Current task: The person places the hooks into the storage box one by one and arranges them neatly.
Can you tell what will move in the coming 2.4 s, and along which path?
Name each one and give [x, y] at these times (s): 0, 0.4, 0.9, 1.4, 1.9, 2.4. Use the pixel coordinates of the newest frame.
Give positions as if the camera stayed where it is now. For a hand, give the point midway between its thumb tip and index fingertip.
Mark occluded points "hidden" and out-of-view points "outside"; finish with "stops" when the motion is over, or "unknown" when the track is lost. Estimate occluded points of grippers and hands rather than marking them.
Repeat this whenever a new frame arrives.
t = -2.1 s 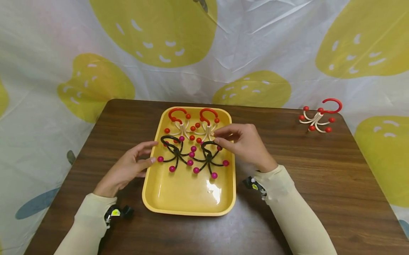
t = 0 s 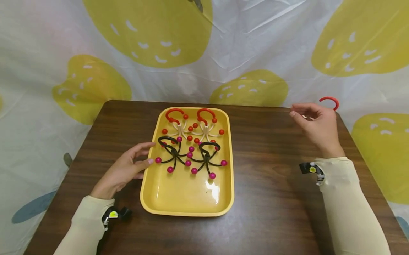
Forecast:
cream multi-arm hook with red hanger and ball tips: [327, 99] [327, 99] [327, 99] [327, 99] [314, 114] [312, 115]
right hand: [290, 111] [308, 106] [326, 105] [332, 107] [328, 106] [326, 107]

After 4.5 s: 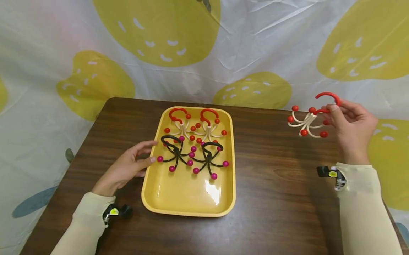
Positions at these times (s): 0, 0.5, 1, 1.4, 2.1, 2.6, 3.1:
cream multi-arm hook with red hanger and ball tips: [310, 118] [297, 122] [282, 131] [268, 143] [244, 165] [218, 180] [198, 182]
right hand: [326, 105] [315, 108] [302, 116] [287, 127] [256, 148] [225, 162] [204, 165]

